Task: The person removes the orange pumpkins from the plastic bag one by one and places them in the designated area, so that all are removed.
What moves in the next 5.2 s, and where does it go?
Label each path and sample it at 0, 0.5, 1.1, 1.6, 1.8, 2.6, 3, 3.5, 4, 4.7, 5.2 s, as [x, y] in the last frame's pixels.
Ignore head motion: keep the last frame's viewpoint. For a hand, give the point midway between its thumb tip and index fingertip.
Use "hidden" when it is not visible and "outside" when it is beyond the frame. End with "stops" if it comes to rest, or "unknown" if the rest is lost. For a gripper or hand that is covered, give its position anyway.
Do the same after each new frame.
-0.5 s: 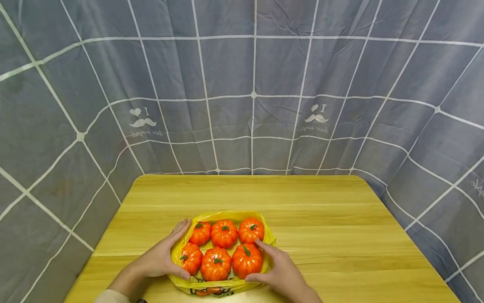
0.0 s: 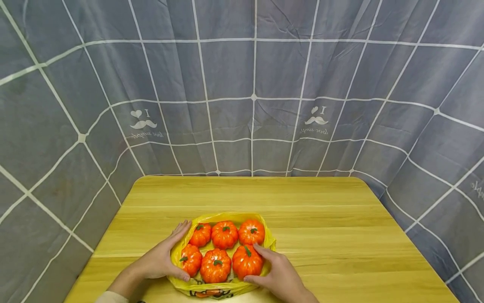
small orange pumpkin: [247, 262] [253, 255] [295, 229] [310, 228] [306, 226] stops
small orange pumpkin: [252, 233] [252, 233] [252, 233] [252, 233] [252, 233] [252, 233] [252, 233] [253, 233] [258, 228] [290, 213] [325, 214]
right hand: [246, 261] [253, 254] [295, 230] [311, 228] [307, 227] [279, 231] [255, 236] [251, 233] [256, 229] [289, 215] [325, 214]

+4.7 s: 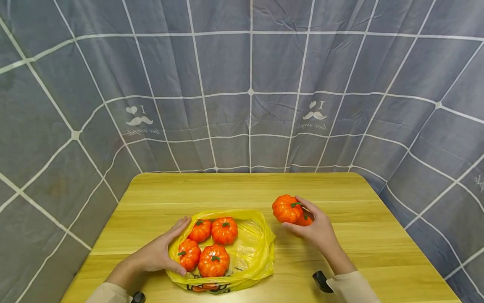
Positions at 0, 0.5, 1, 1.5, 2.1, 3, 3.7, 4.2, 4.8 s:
small orange pumpkin: [287, 210] [323, 211] [337, 222] [333, 223] stops
small orange pumpkin: [214, 261] [214, 261] [214, 261] [214, 261] [214, 261] [214, 261] [214, 261] [222, 270] [222, 270]
right hand: [287, 211] [323, 210] [337, 222] [332, 224] [331, 209] [260, 242] [224, 262] [218, 266] [221, 264]

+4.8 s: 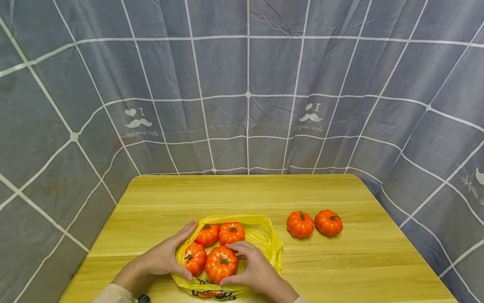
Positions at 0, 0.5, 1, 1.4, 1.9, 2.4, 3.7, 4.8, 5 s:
small orange pumpkin: [222, 264] [237, 250] [272, 225] [300, 215] [331, 210] [358, 214] [353, 225] stops
right hand: [219, 264] [236, 249] [272, 225] [300, 215] [334, 210] [362, 214] [358, 224] [324, 205] [310, 206]

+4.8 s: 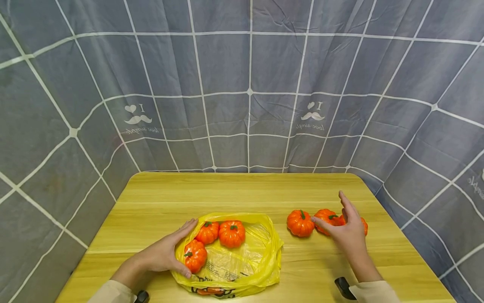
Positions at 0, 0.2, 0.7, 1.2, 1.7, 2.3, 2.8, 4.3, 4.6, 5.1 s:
small orange pumpkin: [232, 234] [232, 234] [232, 234] [232, 234] [232, 234] [233, 233] [234, 234] [313, 244] [335, 249] [356, 256]
right hand: [325, 205] [311, 205] [273, 210] [246, 222] [237, 230] [230, 232] [231, 231] [311, 242] [334, 249] [358, 254]

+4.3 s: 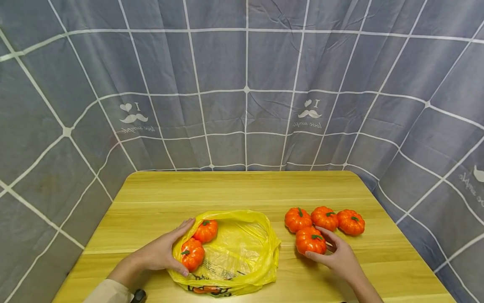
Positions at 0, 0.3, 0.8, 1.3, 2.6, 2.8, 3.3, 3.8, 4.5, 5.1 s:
small orange pumpkin: [310, 242] [332, 247] [354, 253] stops
right hand: [309, 240] [332, 246] [355, 251] [359, 249] [289, 220] [273, 222] [240, 235] [213, 248] [196, 256] [190, 257]

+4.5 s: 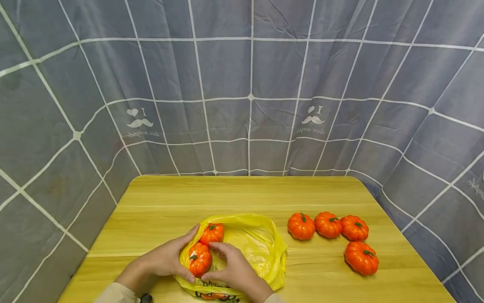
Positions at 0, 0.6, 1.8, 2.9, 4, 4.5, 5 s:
small orange pumpkin: [200, 259] [199, 260] [210, 257] [263, 239] [328, 250] [331, 254] [330, 254]
right hand: [200, 261] [194, 262] [210, 258] [265, 241] [330, 255] [334, 258] [334, 256]

